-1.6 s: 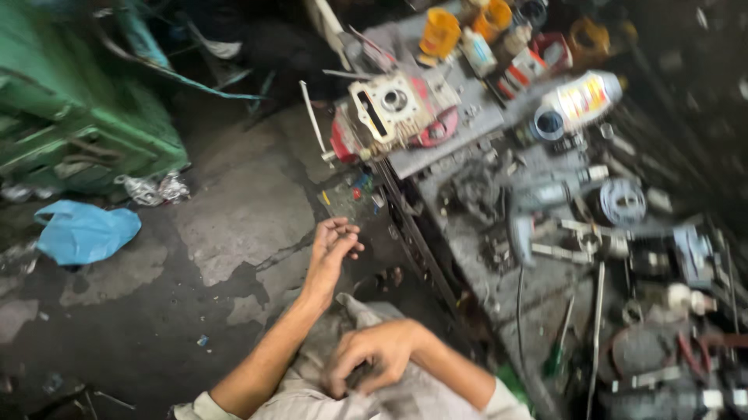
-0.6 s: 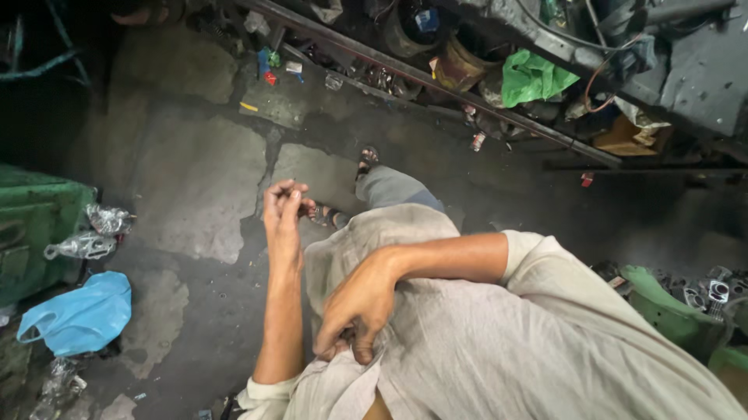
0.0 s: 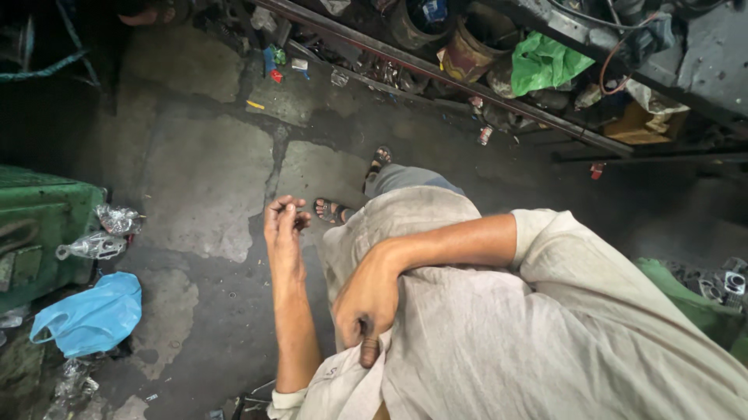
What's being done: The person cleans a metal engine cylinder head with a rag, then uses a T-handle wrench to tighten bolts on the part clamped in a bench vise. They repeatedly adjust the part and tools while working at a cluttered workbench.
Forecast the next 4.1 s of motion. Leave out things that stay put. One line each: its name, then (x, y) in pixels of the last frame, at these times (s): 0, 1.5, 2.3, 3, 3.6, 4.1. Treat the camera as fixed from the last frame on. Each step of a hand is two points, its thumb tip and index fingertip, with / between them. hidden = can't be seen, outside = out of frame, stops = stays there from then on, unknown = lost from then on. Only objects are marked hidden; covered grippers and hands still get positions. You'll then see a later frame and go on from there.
black rag with white dots: hidden hidden (399, 50) (331, 65) (339, 60) (354, 13)
left hand: (289, 206)/(289, 198) (356, 78)/(355, 82) (321, 60)/(323, 63) (305, 58)/(313, 58) (307, 54)/(287, 39) (366, 21)/outside
right hand: (375, 373)/(377, 340) (459, 52)/(461, 54) (399, 27)/(395, 29) (356, 18)/(345, 1) (352, 24)/(347, 29) outside

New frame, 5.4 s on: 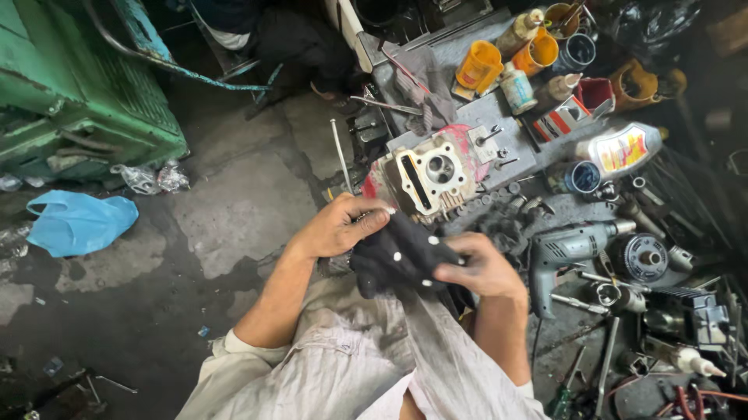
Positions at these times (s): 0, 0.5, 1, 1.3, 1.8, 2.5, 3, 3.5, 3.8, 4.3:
black rag with white dots: (403, 254) (466, 239) (483, 249) (464, 208) (464, 202) (490, 207) (471, 256) (387, 250) (384, 209) (368, 181)
left hand: (386, 218)/(395, 218) (411, 289)/(408, 285) (416, 287)/(423, 294) (408, 273)/(415, 280) (409, 270)/(419, 274) (371, 250)/(383, 253) (364, 192)/(374, 194) (395, 234)/(403, 224) (363, 195)/(357, 172) (351, 214)/(370, 180)
right hand: (441, 272)/(431, 252) (462, 246)/(469, 232) (483, 246)/(476, 244) (469, 236)/(484, 221) (466, 244)/(475, 214) (453, 191)/(459, 186) (498, 234)/(481, 219) (400, 261)/(398, 242) (410, 219)/(409, 216) (413, 202)/(375, 182)

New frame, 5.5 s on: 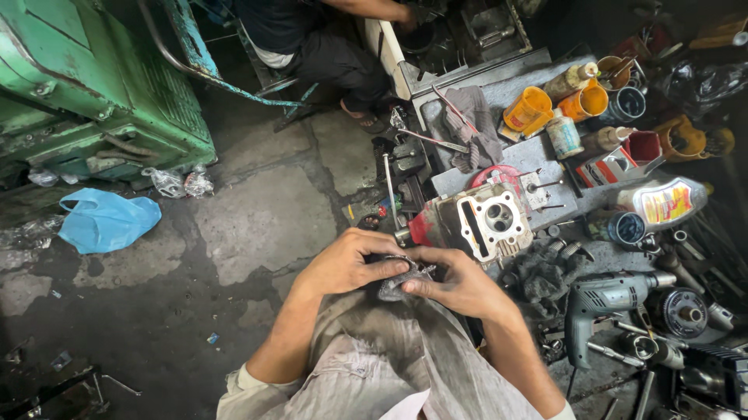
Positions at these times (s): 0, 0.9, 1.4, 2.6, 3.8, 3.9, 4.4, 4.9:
black rag with white dots: (403, 275) (475, 308) (496, 271) (501, 272) (492, 313) (486, 314) (502, 315) (600, 199)
left hand: (403, 270)/(407, 261) (440, 352)/(454, 326) (467, 315)/(482, 287) (476, 327)/(493, 313) (455, 321)/(470, 317) (459, 316)/(472, 313) (478, 324)/(489, 308) (443, 299)/(454, 298)
right hand: (409, 288)/(405, 266) (486, 301)/(476, 297) (497, 258)/(505, 245) (514, 279)/(513, 251) (500, 286)/(496, 265) (502, 312)/(497, 288) (506, 325)/(511, 301) (596, 199)/(615, 184)

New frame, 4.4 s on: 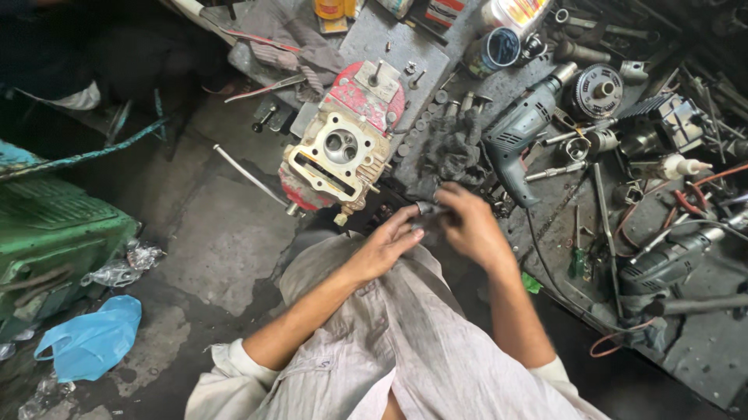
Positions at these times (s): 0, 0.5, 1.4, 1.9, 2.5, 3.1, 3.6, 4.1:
metal engine cylinder head: (334, 157) (334, 157) (334, 157) (334, 157) (338, 159) (342, 155) (362, 231) (315, 280)
black rag with white dots: (430, 215) (453, 40) (425, 61) stops
steel vise handle bar: (251, 176) (251, 176) (280, 188) (304, 209) (291, 211) hidden hidden hidden
left hand: (419, 233)/(424, 210) (366, 240)/(379, 231) (278, 135)/(267, 137) (296, 177)/(291, 161) (287, 129)/(298, 118) (316, 114)/(325, 104) (326, 241)/(318, 230) (277, 302)/(288, 268)
right hand: (444, 217)/(436, 193) (456, 38)/(464, 10) (436, 175)/(427, 168) (425, 205)/(413, 196) (390, 169)/(384, 185) (396, 167)/(390, 175) (452, 143)/(418, 137) (412, 180)/(387, 187)

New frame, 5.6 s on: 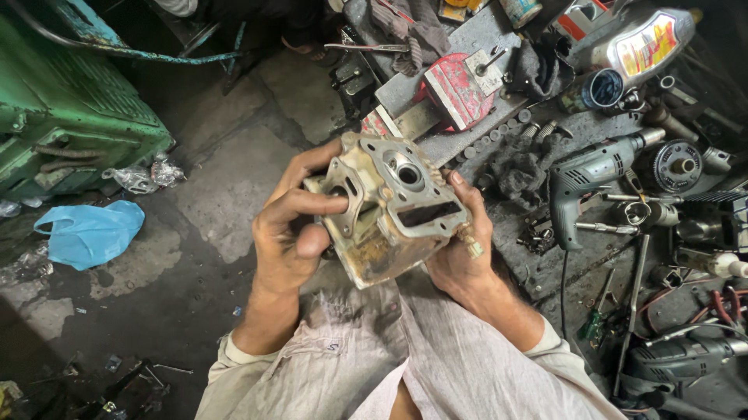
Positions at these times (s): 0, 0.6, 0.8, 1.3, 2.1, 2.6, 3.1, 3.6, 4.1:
metal engine cylinder head: (395, 208) (414, 251) (416, 264) (403, 259) (433, 129) (447, 114) (450, 103) (447, 103) (441, 114)
left hand: (317, 246)/(345, 204) (340, 340)/(357, 303) (343, 318)/(352, 323) (334, 297)/(322, 263) (433, 177)/(403, 153) (456, 159)/(432, 152) (465, 149)/(434, 139) (456, 148)/(424, 139) (427, 173)/(402, 137)
right hand: (461, 180)/(427, 175) (473, 199)/(428, 193) (484, 213)/(441, 206) (487, 221)/(475, 231) (423, 68)/(420, 61) (422, 55)/(418, 42) (420, 45)/(423, 35) (413, 58)/(412, 43) (447, 62)/(454, 38)

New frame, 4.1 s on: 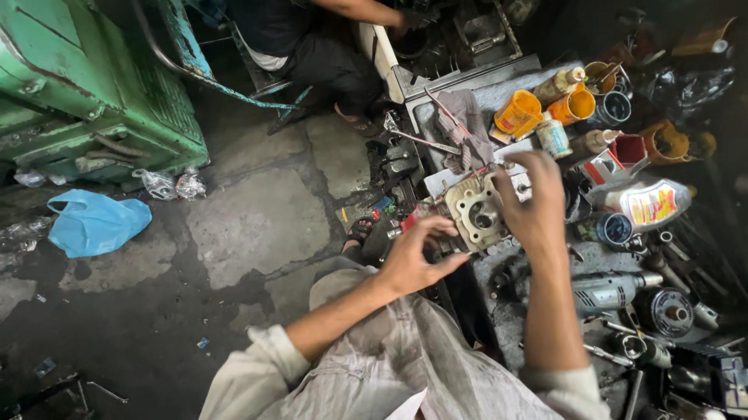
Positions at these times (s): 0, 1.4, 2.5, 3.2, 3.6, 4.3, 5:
steel vise handle bar: hidden (378, 261) (374, 219) (375, 195) (377, 194) stops
dirty grey rag: (510, 278) (510, 278) (510, 278) (510, 278) (510, 278) (522, 279) (517, 319)
left hand: (461, 259)/(447, 223) (383, 228)/(400, 248) (335, 154)/(368, 143) (310, 114)/(363, 87) (331, 120)/(393, 110) (351, 210)/(365, 208) (474, 285)/(490, 286)
right hand: (499, 176)/(509, 161) (442, 245)/(508, 205) (447, 236)/(510, 199) (447, 239)/(511, 202) (442, 240)/(508, 200) (526, 299)/(563, 268) (470, 377)/(532, 332)

